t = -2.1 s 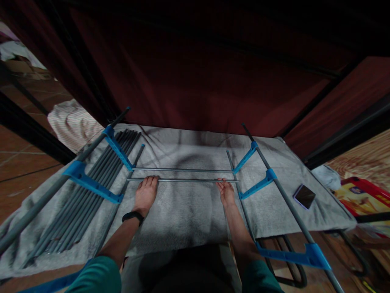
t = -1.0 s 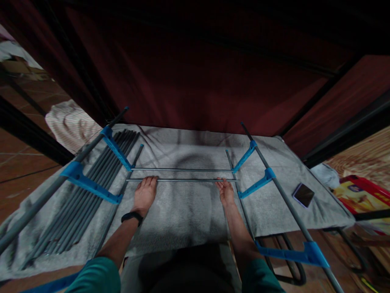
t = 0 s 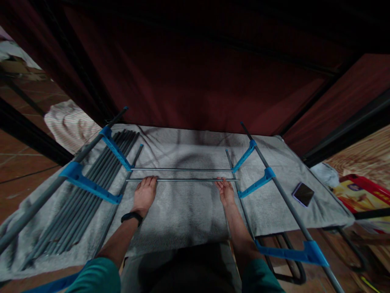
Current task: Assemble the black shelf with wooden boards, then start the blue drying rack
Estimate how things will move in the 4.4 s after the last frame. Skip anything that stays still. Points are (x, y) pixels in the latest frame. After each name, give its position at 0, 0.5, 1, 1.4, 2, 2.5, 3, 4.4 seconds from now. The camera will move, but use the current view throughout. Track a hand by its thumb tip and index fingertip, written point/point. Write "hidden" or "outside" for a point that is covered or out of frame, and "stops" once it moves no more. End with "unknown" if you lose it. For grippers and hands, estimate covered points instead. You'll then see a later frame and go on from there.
left hand: (154, 185)/(158, 179) (155, 185)/(158, 178) (155, 185)/(158, 178) (155, 185)/(158, 178) (152, 185)/(155, 177) (151, 181)/(149, 182) (150, 181)/(150, 179) (153, 181)/(151, 183)

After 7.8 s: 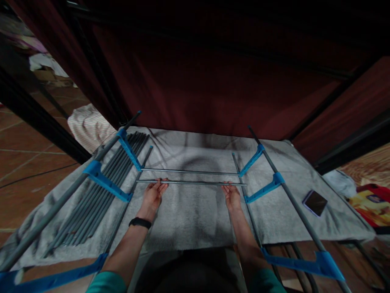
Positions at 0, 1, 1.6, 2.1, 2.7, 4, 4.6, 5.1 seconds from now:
left hand: (160, 183)/(160, 181) (161, 183)/(160, 184) (161, 184)/(160, 184) (161, 184)/(159, 184) (162, 183)/(161, 184) (172, 189)/(177, 187) (170, 187)/(175, 186) (167, 187)/(170, 185)

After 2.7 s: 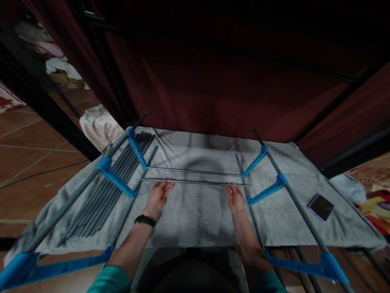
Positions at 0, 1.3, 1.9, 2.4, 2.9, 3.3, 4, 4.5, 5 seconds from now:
gray metal rod: (194, 182) (194, 184) (195, 184) (193, 183) (192, 180) (193, 178) (193, 178) (192, 177) (196, 171)
left hand: (166, 182)/(166, 182) (176, 188)/(181, 186) (173, 185)/(178, 185) (171, 185)/(174, 183) (155, 181)/(155, 176) (149, 177)/(142, 173) (152, 178)/(148, 182) (153, 180)/(153, 177) (152, 180)/(152, 177)
right hand: (232, 185)/(234, 187) (233, 186)/(233, 185) (236, 183)/(236, 184) (234, 185)/(237, 184) (236, 181)/(238, 184) (237, 180)/(239, 183) (236, 179)/(239, 183) (237, 174)/(240, 179) (241, 163)/(243, 165)

